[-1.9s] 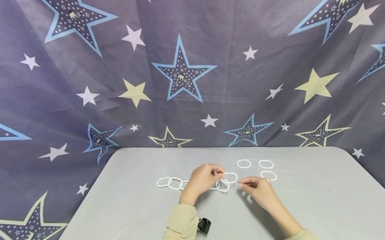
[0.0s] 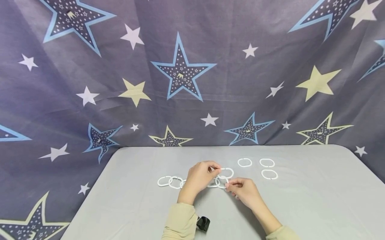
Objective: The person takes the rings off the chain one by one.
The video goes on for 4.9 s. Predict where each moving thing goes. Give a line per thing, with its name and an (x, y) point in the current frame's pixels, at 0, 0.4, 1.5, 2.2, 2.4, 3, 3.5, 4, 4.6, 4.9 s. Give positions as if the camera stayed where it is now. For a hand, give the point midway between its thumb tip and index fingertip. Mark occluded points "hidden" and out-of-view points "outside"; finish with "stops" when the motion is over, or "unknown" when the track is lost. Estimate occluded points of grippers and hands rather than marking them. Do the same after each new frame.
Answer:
white plastic C-ring: (226, 173) (225, 174) (218, 177) (217, 180) (216, 181) (215, 182) (215, 184) stops
left hand: (217, 169) (218, 170) (213, 169) (212, 172) (212, 173) (213, 175) stops

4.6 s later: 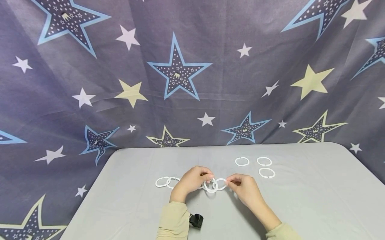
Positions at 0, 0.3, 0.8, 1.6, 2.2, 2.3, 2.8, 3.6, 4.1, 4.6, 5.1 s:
white plastic C-ring: (210, 184) (210, 184) (212, 178) (217, 168) (220, 165) (221, 165) (223, 163) (228, 161) stops
left hand: (209, 177) (209, 177) (209, 169) (209, 163) (214, 159) (214, 159) (215, 160) (221, 156) (219, 156) (214, 156) (212, 161)

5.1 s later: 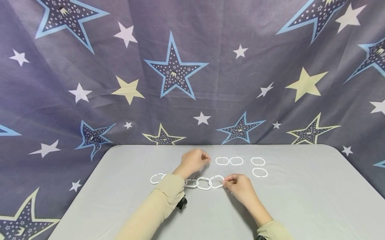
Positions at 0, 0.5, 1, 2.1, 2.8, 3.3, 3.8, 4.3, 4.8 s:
white plastic ring chain: (185, 182) (184, 182) (184, 181) (183, 181) (183, 181) (182, 181) (179, 180) stops
white plastic C-ring: (217, 182) (216, 182) (217, 182) (217, 182) (216, 182) (215, 182) (211, 179) (208, 174) (204, 176)
left hand: (207, 159) (207, 164) (204, 174) (203, 190) (204, 191) (203, 187) (199, 183) (195, 177) (193, 173)
right hand: (219, 183) (219, 183) (219, 183) (219, 183) (219, 183) (217, 182) (212, 177) (208, 169) (204, 170)

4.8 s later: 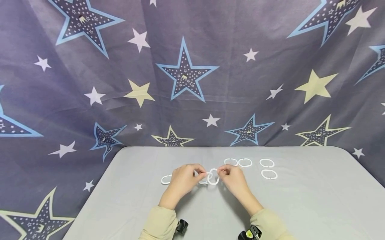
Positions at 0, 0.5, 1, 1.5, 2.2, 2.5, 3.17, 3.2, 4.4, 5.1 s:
white plastic C-ring: (214, 177) (213, 179) (212, 181) (213, 181) (217, 180) (222, 178) (232, 175) (233, 175) (252, 169) (248, 170)
right hand: (214, 171) (213, 175) (212, 176) (212, 177) (217, 174) (222, 171) (232, 169) (233, 169) (244, 162) (238, 166)

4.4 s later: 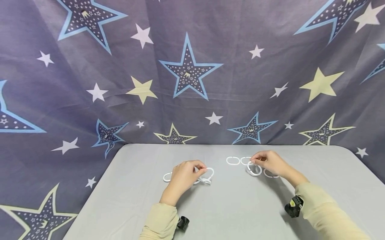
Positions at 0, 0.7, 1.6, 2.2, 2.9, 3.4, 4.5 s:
right hand: (247, 161) (241, 164) (241, 167) (239, 165) (232, 169) (222, 174) (208, 178)

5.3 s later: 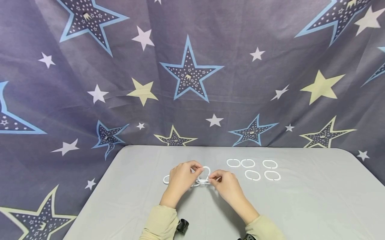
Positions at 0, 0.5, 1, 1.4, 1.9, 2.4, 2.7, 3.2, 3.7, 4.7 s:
right hand: (205, 179) (202, 181) (202, 182) (201, 182) (198, 182) (201, 180) (207, 176) (204, 175) (196, 175) (195, 177)

